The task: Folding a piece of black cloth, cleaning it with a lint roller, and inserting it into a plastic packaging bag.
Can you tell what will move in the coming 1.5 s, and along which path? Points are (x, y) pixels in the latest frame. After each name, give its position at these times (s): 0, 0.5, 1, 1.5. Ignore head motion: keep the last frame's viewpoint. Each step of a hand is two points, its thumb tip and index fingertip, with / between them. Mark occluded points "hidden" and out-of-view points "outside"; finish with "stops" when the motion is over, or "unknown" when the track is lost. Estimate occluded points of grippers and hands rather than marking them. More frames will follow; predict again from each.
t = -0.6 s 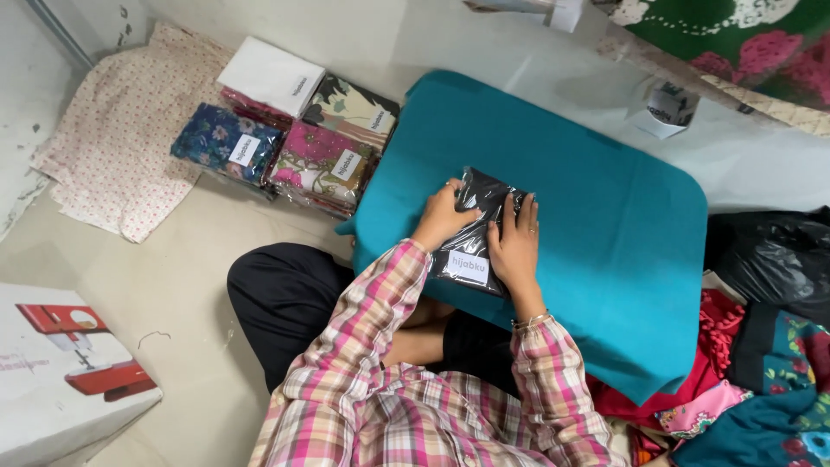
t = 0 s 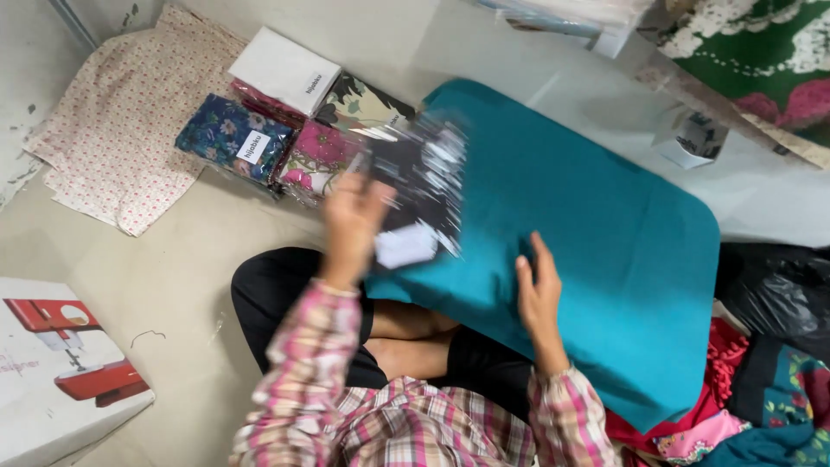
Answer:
packaged black cloth with white label: (412, 195) (221, 134) (238, 144) (249, 139)
left hand: (381, 188)/(366, 181) (194, 128)/(179, 133) (211, 151)/(195, 158) (222, 150)/(207, 162)
right hand: (520, 259)/(531, 235) (482, 276)/(488, 248) (486, 271)/(490, 243) (489, 272)/(493, 244)

